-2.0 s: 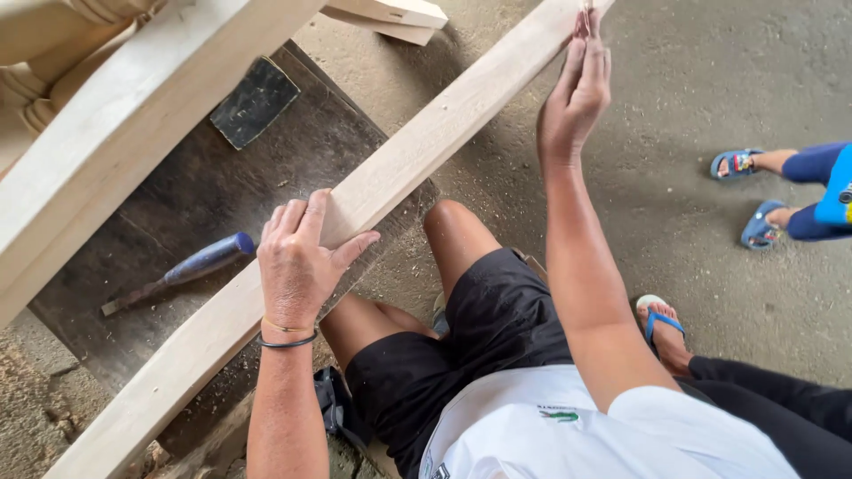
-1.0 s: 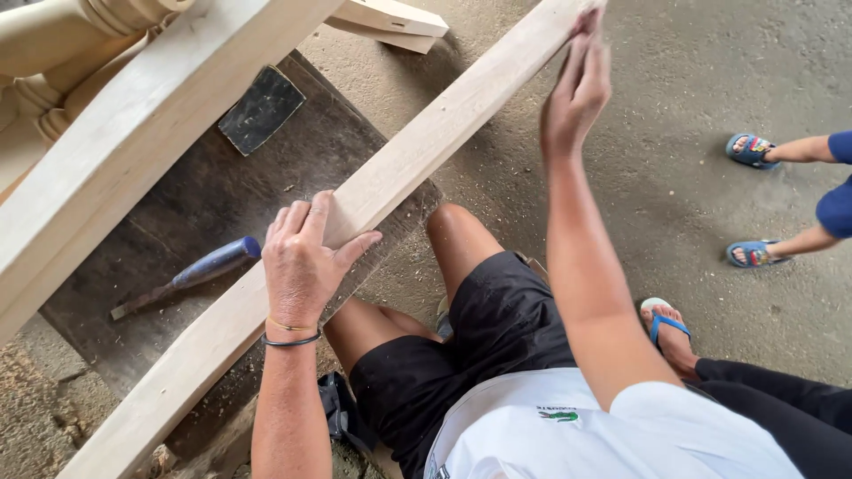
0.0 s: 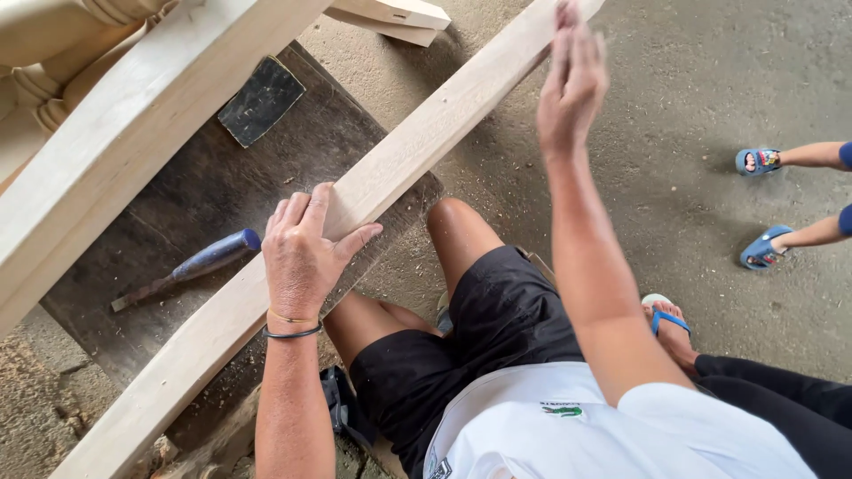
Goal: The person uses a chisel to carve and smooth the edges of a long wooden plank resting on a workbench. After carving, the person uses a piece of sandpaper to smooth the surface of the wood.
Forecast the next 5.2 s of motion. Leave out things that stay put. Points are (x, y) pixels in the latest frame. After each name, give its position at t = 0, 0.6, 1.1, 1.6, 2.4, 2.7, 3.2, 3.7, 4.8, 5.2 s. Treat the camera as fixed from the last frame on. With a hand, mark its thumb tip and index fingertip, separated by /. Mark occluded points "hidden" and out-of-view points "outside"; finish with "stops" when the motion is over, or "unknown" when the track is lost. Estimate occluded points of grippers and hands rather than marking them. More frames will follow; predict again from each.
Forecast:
folded reddish-brown sandpaper: (559, 32) (511, 76) (568, 24) outside (534, 54) outside outside (488, 94) outside (500, 81)
right hand: (567, 41)/(572, 5) (518, 86)/(513, 98) (574, 31)/(558, 38) (607, 10)/outside (535, 79)/(544, 40) (601, 6)/outside outside (489, 98)/(486, 88) outside (502, 108)/(530, 53)

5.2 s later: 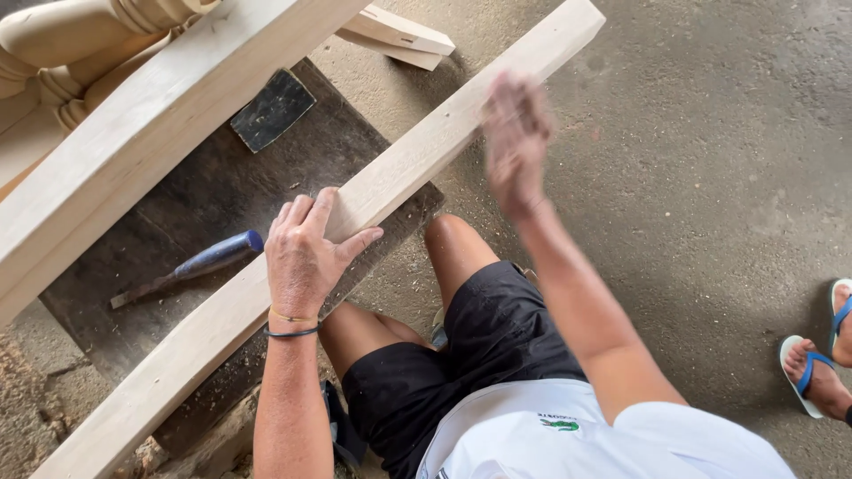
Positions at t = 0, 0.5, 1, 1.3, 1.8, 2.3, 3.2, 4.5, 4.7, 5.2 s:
folded reddish-brown sandpaper: (503, 101) (504, 104) (536, 81) (502, 105) (434, 169) (395, 195) (466, 115) (435, 159) (567, 51) (480, 110)
left hand: (382, 231)/(334, 200) (383, 230)/(335, 195) (383, 230)/(338, 196) (385, 227)/(336, 200) (379, 234)/(328, 204) (326, 275)/(272, 243) (329, 270)/(277, 242) (325, 274)/(272, 244) (329, 273)/(274, 246) (241, 349)/(173, 323)
right hand: (504, 125)/(531, 77) (492, 124)/(494, 91) (534, 106)/(536, 67) (504, 128)/(536, 92) (430, 187)/(414, 162) (401, 218)/(369, 192) (466, 108)/(455, 74) (445, 165)/(411, 164) (561, 50)/(557, 43) (479, 109)/(468, 111)

